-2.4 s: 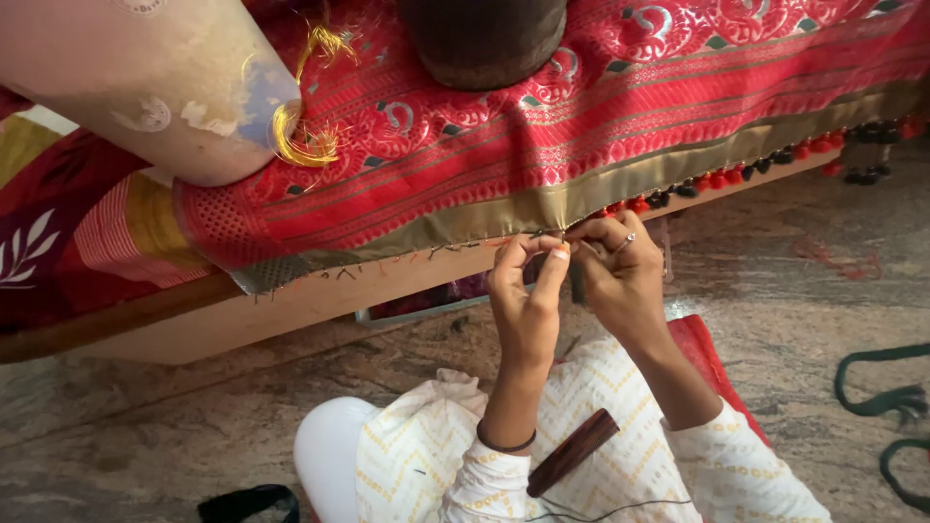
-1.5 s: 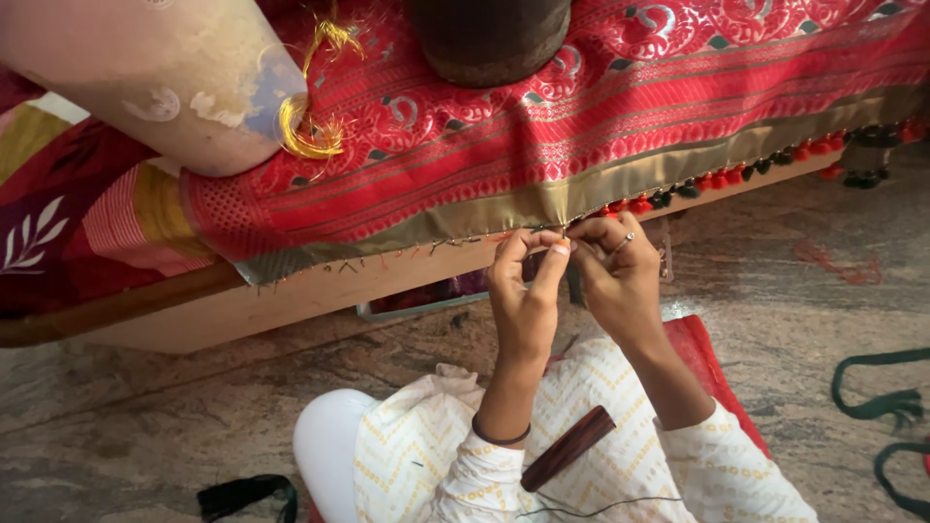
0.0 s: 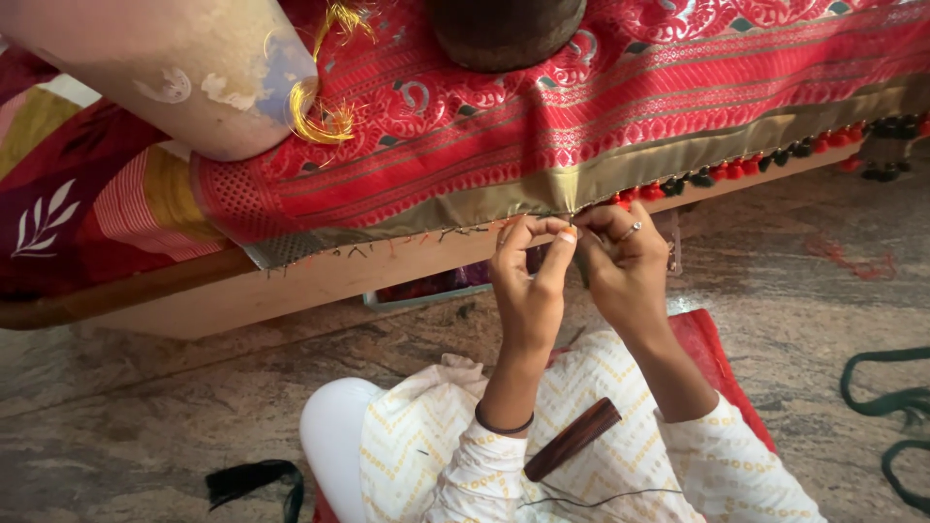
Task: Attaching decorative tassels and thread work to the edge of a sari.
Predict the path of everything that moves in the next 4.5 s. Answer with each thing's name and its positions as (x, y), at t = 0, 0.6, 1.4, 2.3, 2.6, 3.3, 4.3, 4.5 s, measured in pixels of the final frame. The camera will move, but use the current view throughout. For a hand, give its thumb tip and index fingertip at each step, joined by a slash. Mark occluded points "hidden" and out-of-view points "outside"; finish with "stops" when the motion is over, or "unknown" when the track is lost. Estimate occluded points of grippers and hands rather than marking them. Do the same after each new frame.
dark green tassel thread bundle: (581, 264) (584, 243) (588, 244) (622, 298) (623, 299) (621, 298) (592, 227) (582, 223)
left hand: (568, 233)/(567, 235) (568, 234)/(565, 234) (573, 233)/(571, 236) (574, 233)/(571, 235) (575, 232)/(573, 235) (572, 232)/(569, 234) (585, 236)/(574, 236) (588, 237)/(576, 236)
right hand: (576, 232)/(579, 227) (609, 237)/(612, 236) (605, 234)/(610, 238) (598, 233)/(608, 239) (597, 233)/(609, 241) (604, 233)/(607, 240) (594, 237)/(602, 229) (599, 227)/(603, 210)

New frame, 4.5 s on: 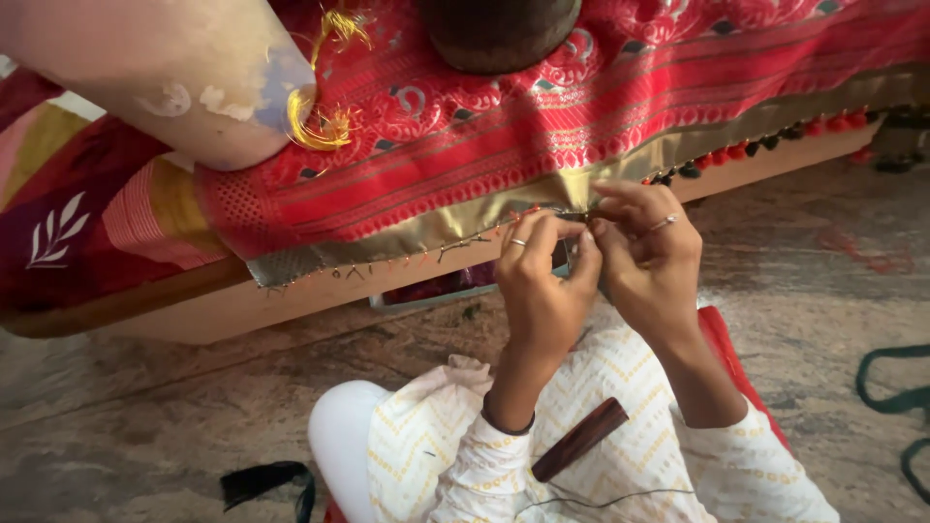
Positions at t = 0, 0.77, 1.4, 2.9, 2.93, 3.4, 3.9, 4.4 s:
dark green tassel thread bundle: (581, 218) (587, 219) (589, 225) (604, 97) (609, 99) (600, 327) (561, 250) (589, 273)
left hand: (587, 231)/(575, 231) (597, 216)/(611, 201) (578, 231)/(602, 209) (575, 230)/(596, 228) (578, 230)/(597, 223) (577, 244)/(557, 253) (573, 256)/(553, 254) (579, 227)/(604, 231)
right hand: (599, 222)/(603, 204) (615, 203)/(607, 192) (614, 191)/(614, 184) unknown

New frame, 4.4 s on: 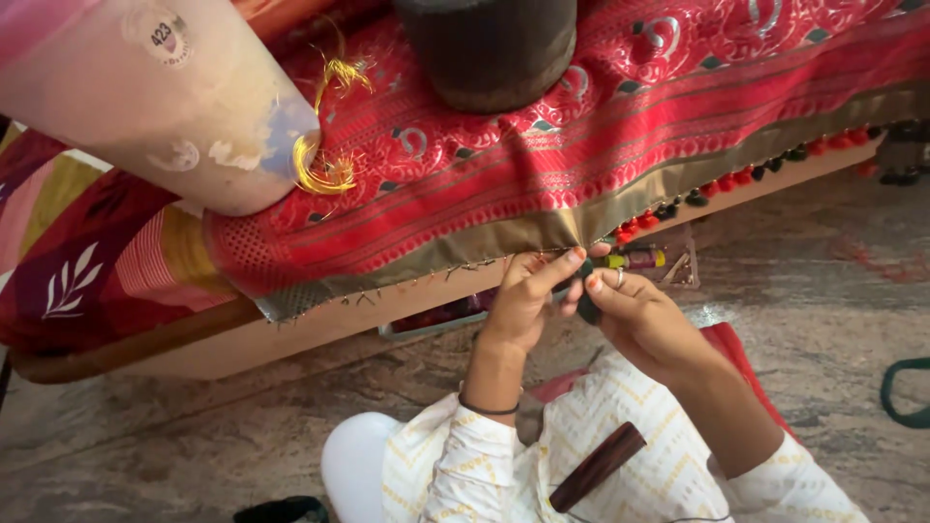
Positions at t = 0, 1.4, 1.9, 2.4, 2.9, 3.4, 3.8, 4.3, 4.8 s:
brown comb: (597, 466) (597, 466) (597, 466) (616, 432) (642, 384) (679, 316) (583, 399) stops
dark green tassel thread bundle: (589, 295) (587, 249) (585, 286) (578, 286) (576, 275) (580, 279) (586, 273) (591, 295) (582, 270)
left hand: (575, 252)/(600, 254) (577, 253)/(573, 235) (577, 242)/(593, 234) (574, 241)/(589, 241) (568, 239)/(582, 238) (583, 244)/(595, 239) (572, 240)/(579, 229) (581, 240)/(595, 229) (579, 252)/(581, 249)
right hand: (597, 282)/(578, 296) (585, 256)/(571, 255) (599, 313)/(598, 297) (644, 383)/(608, 367) (668, 304)/(641, 280) (640, 303)/(612, 290) (634, 362)/(627, 345) (605, 244)/(606, 227) (604, 231)/(597, 223)

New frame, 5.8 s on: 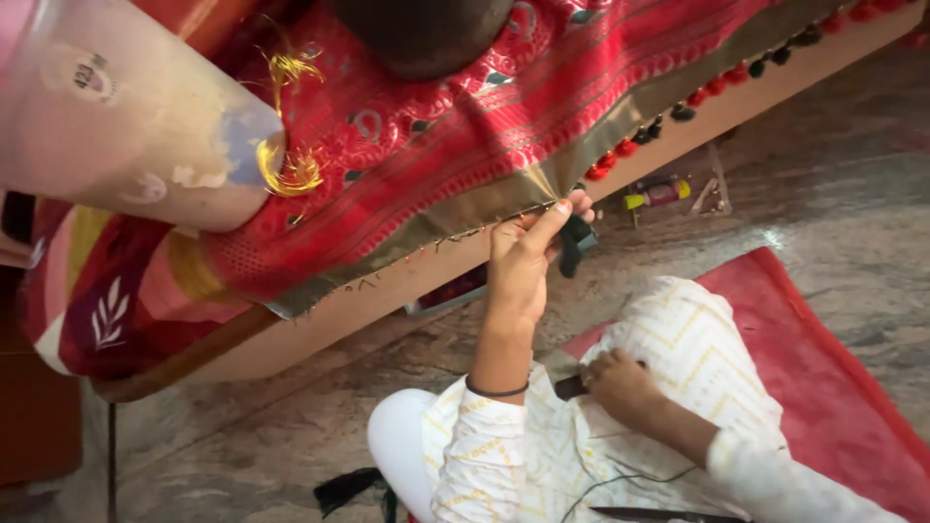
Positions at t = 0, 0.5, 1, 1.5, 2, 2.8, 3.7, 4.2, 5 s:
brown comb: (593, 381) (732, 279) (693, 247) (662, 437) stops
dark green tassel thread bundle: (573, 243) (579, 239) (575, 252) (567, 234) (603, 243) hidden hidden (545, 246) (565, 267)
left hand: (561, 208)/(576, 200) (554, 210)/(565, 197) (564, 209)/(581, 203) (567, 227)/(583, 226) (581, 238)/(571, 209) (568, 249)/(537, 227) (566, 243)/(539, 219) (550, 250)/(557, 245) (557, 241)/(564, 238)
right hand: (595, 391)/(595, 385) (695, 275)/(675, 236) (648, 246)/(621, 237) (656, 335)/(653, 323) (594, 225)/(584, 229) (428, 244)/(395, 235) (365, 233)/(314, 221) unknown

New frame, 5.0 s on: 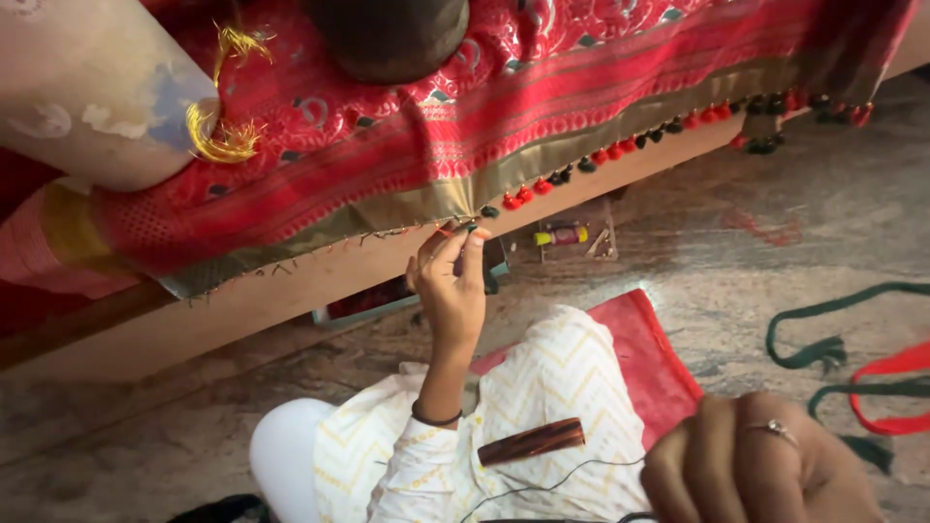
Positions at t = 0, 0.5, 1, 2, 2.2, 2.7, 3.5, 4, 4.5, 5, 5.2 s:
dark green tassel thread bundle: (482, 261) (493, 247) (498, 266) (485, 244) (481, 244) (472, 243) (457, 268) (458, 270) (458, 263) (456, 267) (458, 228)
gold thread strand: hidden hidden hidden hidden hidden (471, 230) (458, 229) (451, 237) (458, 228) (471, 235) (476, 238)
left hand: (478, 237)/(484, 236) (487, 222)/(493, 223) (498, 223)/(507, 224) (496, 245)/(498, 244) (471, 251)/(470, 245) (474, 249)/(489, 246) (468, 251)/(469, 245) (468, 247)/(475, 241) (466, 249)/(471, 243) (471, 234)/(462, 222) (461, 229)/(463, 237)
right hand: (796, 500)/(786, 518) (737, 330)/(714, 317) (630, 475)/(615, 445) (471, 235)/(463, 226) (446, 225)/(452, 221) (494, 250)/(478, 232) (483, 238)/(470, 228) (463, 240)/(430, 229) (494, 230)/(477, 219) (490, 253)/(462, 232) (491, 224)/(480, 206)

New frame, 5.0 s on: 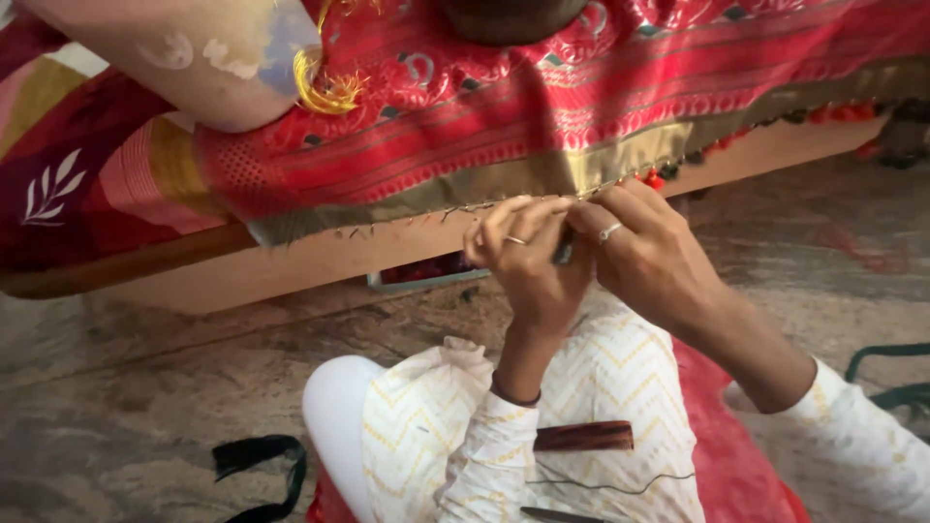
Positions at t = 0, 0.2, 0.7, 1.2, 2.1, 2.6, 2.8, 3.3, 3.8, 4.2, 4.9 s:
dark green tassel thread bundle: (564, 250) (562, 211) (562, 214) (570, 252) (569, 249) (569, 236) (568, 243) (564, 230) (567, 235) (567, 235) (567, 256)
gold thread strand: (576, 220) (582, 223) (577, 206) (573, 211) (573, 212) (565, 207) (569, 208) (569, 217) (568, 208) (578, 212) (583, 191)
left hand: (585, 219)/(575, 205) (566, 213)/(565, 221) (573, 211)/(563, 217) (560, 224)/(563, 200) (561, 212)/(569, 205) (563, 215)/(556, 208) (564, 214)/(564, 218) (559, 212)/(564, 216) (559, 211)/(554, 208) (565, 220)/(559, 213) (571, 208)/(585, 232)
right hand: (597, 240)/(574, 215) (603, 211)/(595, 191) (586, 216)/(576, 202) (582, 206)/(577, 202) (586, 215)/(585, 216) (586, 211)/(578, 197) (578, 224)/(581, 203) (588, 220)/(589, 222) (585, 202)/(595, 200) (594, 216)/(598, 209) (617, 192)/(621, 180)

